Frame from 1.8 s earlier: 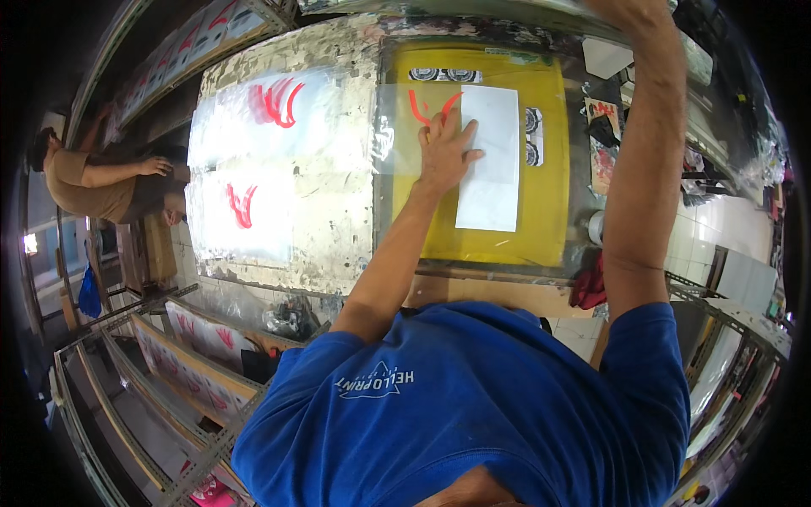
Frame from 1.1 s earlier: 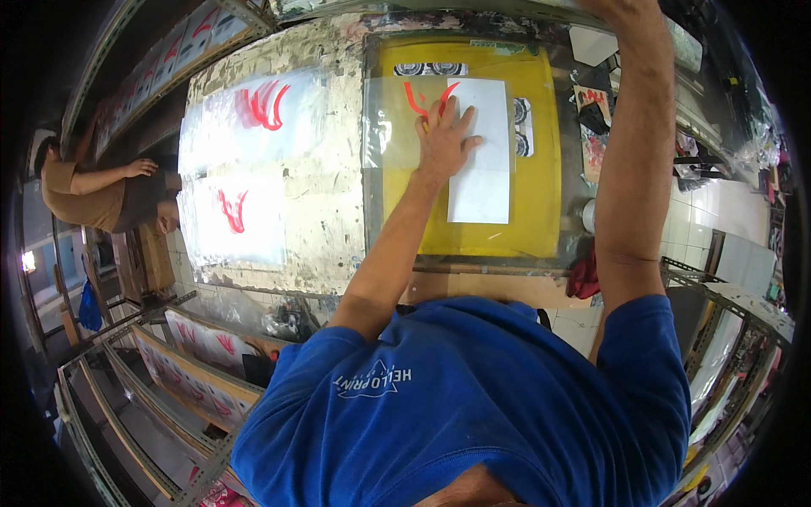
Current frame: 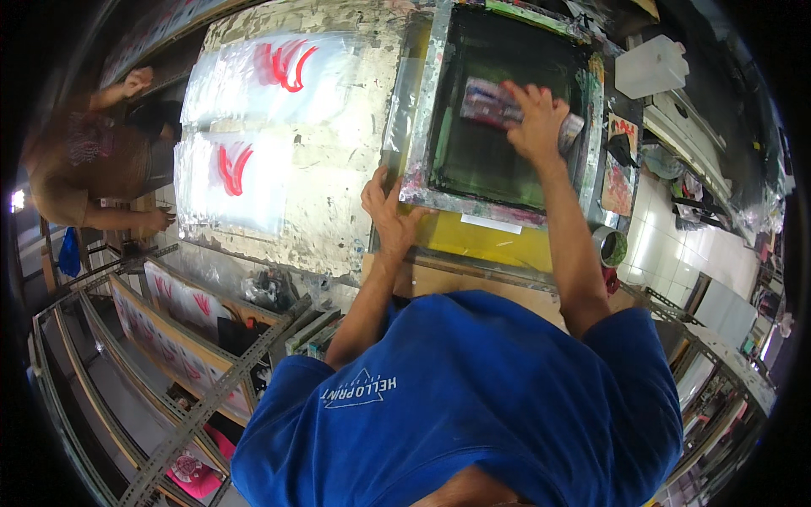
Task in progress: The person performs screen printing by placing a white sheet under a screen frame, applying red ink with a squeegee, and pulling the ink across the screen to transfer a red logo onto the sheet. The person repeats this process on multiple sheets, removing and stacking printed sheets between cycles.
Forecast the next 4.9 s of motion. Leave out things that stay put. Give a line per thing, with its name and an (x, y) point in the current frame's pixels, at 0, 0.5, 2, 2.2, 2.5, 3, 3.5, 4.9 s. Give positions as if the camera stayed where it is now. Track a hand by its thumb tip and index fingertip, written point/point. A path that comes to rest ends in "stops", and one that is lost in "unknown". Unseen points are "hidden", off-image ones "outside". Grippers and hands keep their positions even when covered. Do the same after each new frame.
paint-stained screen printing frame: (507, 112) (505, 117) hidden outside (587, 16) (600, 24) (599, 30) (502, 116)
ink-stained squeegee: (520, 112) (522, 26) hidden hidden hidden hidden hidden (527, 39)
clear plastic sheet with red logo: hidden hidden (277, 80) (287, 80) (417, 110) (460, 111) (460, 113) (403, 109)
left hand: (432, 208)/(403, 178) (429, 210)/(400, 177) (332, 112)/(318, 102) (342, 107)/(335, 102) (432, 156)/(423, 132) (474, 164)/(476, 139) (475, 159)/(476, 135) (429, 211)/(404, 180)
right hand: (511, 123)/(506, 83) (519, 27)/(511, 3) unknown

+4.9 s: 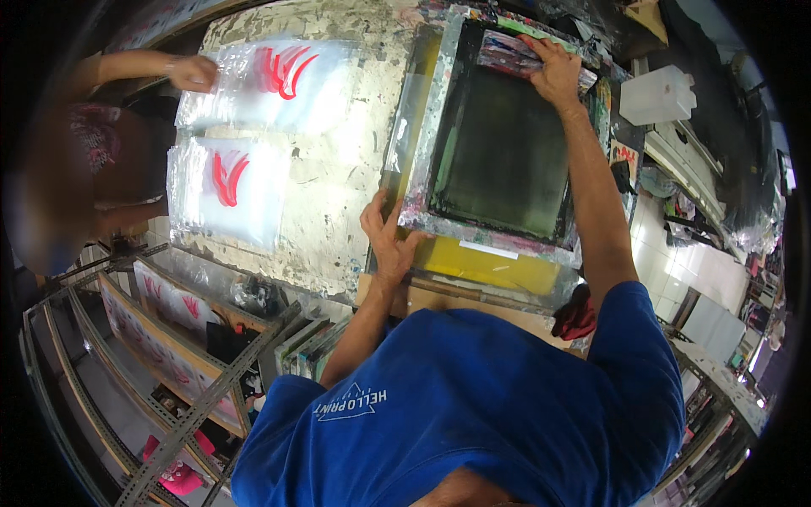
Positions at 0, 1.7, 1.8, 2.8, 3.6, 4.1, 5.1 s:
paint-stained screen printing frame: (504, 139) (565, 7) (564, 9) (618, 60) (611, 63) (521, 140) (506, 135)
ink-stained squeegee: (535, 61) hidden hidden hidden hidden (528, 194) (535, 36)
clear plastic sheet with red logo: (279, 86) (327, 104) (341, 107) (462, 134) (464, 134) (405, 125) (405, 125)
left hand: (426, 232)/(402, 200) (356, 132)/(353, 129) (373, 142)/(370, 135) (498, 169)/(502, 141) (504, 161)/(504, 129) (433, 224)/(398, 177) (424, 231)/(400, 198)
right hand: (525, 66)/(519, 36) (656, 2)/outside (658, 5)/outside (655, 2)/outside (650, 12)/outside (513, 194)/(511, 158) (532, 39)/(525, 13)

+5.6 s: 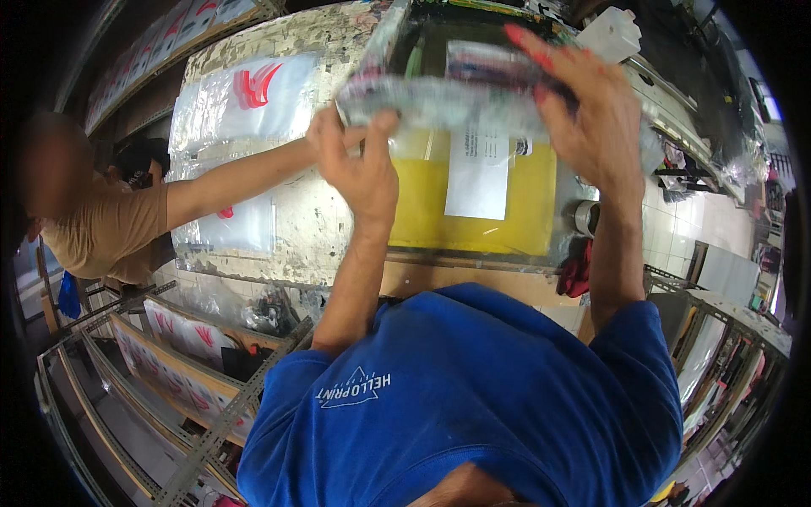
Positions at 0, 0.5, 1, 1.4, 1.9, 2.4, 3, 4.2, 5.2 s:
paint-stained screen printing frame: (494, 61) (537, 7) outside outside outside outside outside (481, 107) (500, 102)
ink-stained squeegee: (513, 66) hidden hidden hidden hidden hidden hidden (491, 103) (492, 13)
clear plastic sheet with red logo: hidden hidden (246, 101) (257, 105) (426, 114) (434, 114) (438, 115) (382, 106) hidden
left hand: (385, 120)/(344, 101) (396, 155)/(390, 144) (314, 118)/(303, 107) (301, 126)/(299, 124) (434, 157)/(435, 135) (457, 157)/(456, 132) (463, 156)/(461, 128) (409, 211)/(386, 186) (373, 164)/(358, 151)
right hand: (549, 90)/(525, 38) outside outside outside outside outside outside (482, 114)/(472, 79) (653, 124)/(683, 92)

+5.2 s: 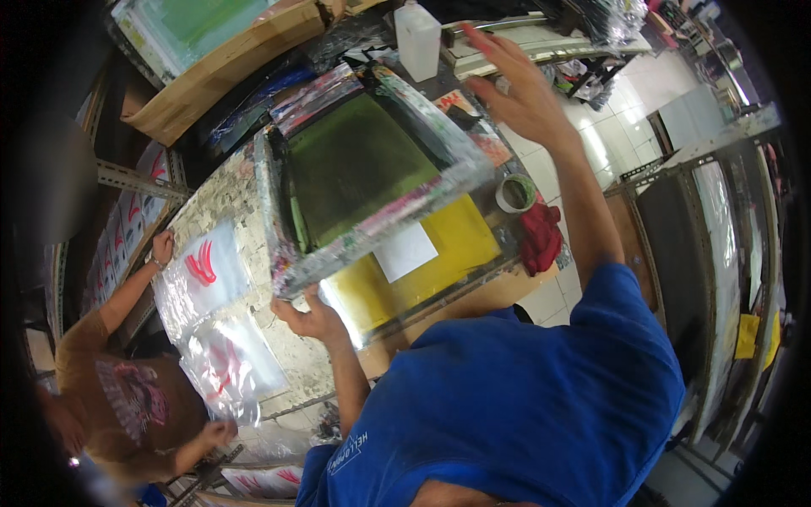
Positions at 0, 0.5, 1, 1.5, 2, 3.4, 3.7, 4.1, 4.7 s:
paint-stained screen printing frame: (361, 171) (344, 153) (363, 179) (366, 184) (365, 183) (370, 183) (372, 184) (365, 186) (363, 181)
black ink-soaked rag: (461, 119) (458, 120) (456, 121) (402, 193) (371, 131) (413, 7) (485, 17) (481, 15) (433, 5)
white plastic jug: (417, 42) (417, 42) (417, 42) (417, 42) (417, 42) (420, 44) (452, 46) (447, 51) (436, 45)
left hand: (304, 284)/(288, 282) (267, 254)/(249, 248) (340, 291)/(318, 287) (353, 290)/(324, 288) (359, 287)/(326, 288) (358, 295)/(328, 291) (358, 295)/(328, 293) (357, 299)/(326, 295) (359, 291)/(327, 290)
right hand: (468, 83)/(463, 31) (492, 151)/(496, 126) (462, 118)/(460, 111) (408, 197)/(397, 186) (365, 144)/(363, 130) (412, 27)/outside (468, 21)/(484, 10) (462, 28)/(480, 14) outside

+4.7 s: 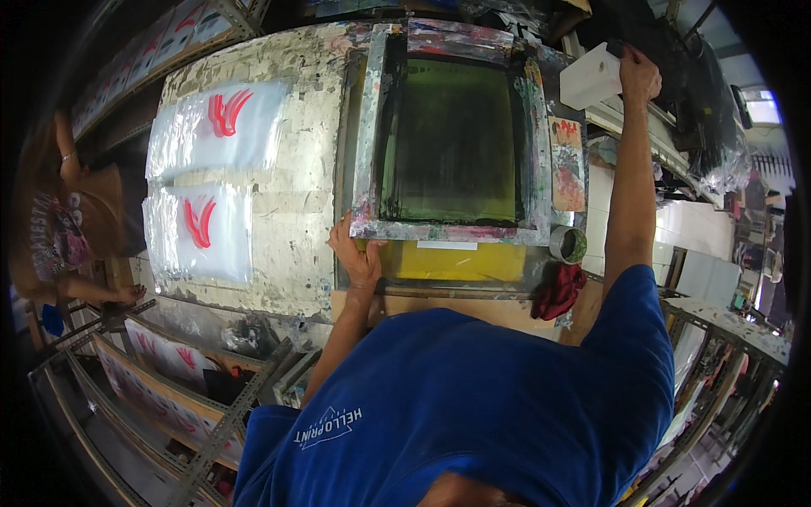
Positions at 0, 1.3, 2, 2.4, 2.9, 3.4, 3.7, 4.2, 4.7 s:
black ink-soaked rag: (617, 49) (467, 162) (458, 125) (468, 154) (476, 175) (455, 120) (458, 200) (488, 204) (455, 129)
right hand: (625, 47)/(630, 45) (467, 157)/(463, 150) (457, 131)/(454, 127) (473, 156)/(468, 151) (480, 179)/(475, 169) (455, 122)/(452, 118) (464, 190)/(456, 184) (493, 201)/(487, 191) (456, 131)/(453, 125)

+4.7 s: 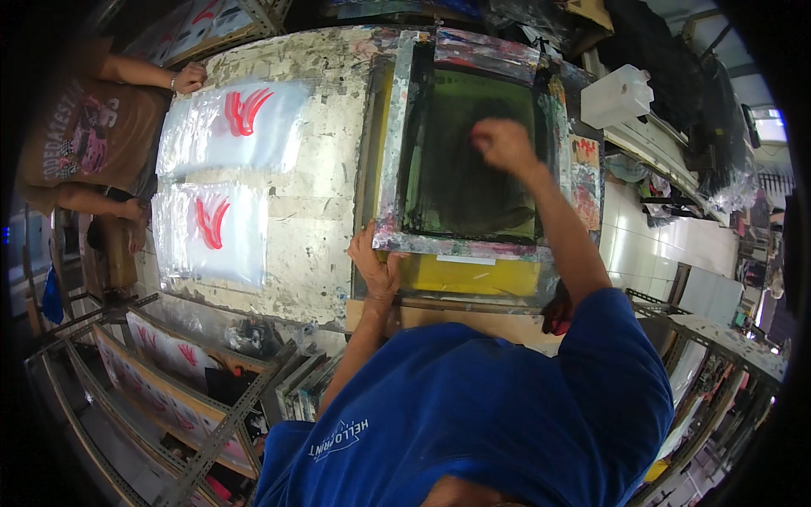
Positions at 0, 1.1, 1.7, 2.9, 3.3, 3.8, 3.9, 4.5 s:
paint-stained screen printing frame: (471, 152) (475, 155) (500, 143) (494, 141) (495, 142) (493, 144) (493, 143) (510, 148)
black ink-soaked rag: (478, 142) (606, 148) hidden hidden hidden hidden hidden hidden
left hand: (408, 249)/(369, 220) (391, 239)/(365, 217) (379, 210)/(364, 195) (377, 217)/(364, 200) (387, 222)/(355, 190) (378, 220)/(364, 200) (376, 221)/(363, 200) (370, 182)/(355, 163)
right hand: (479, 144)/(475, 138) (606, 153)/(610, 149) (580, 212)/(569, 204) (539, 155)/(523, 143) (539, 195)/(522, 182) (508, 174)/(489, 162) (510, 175)/(489, 162) (593, 215)/(605, 207)

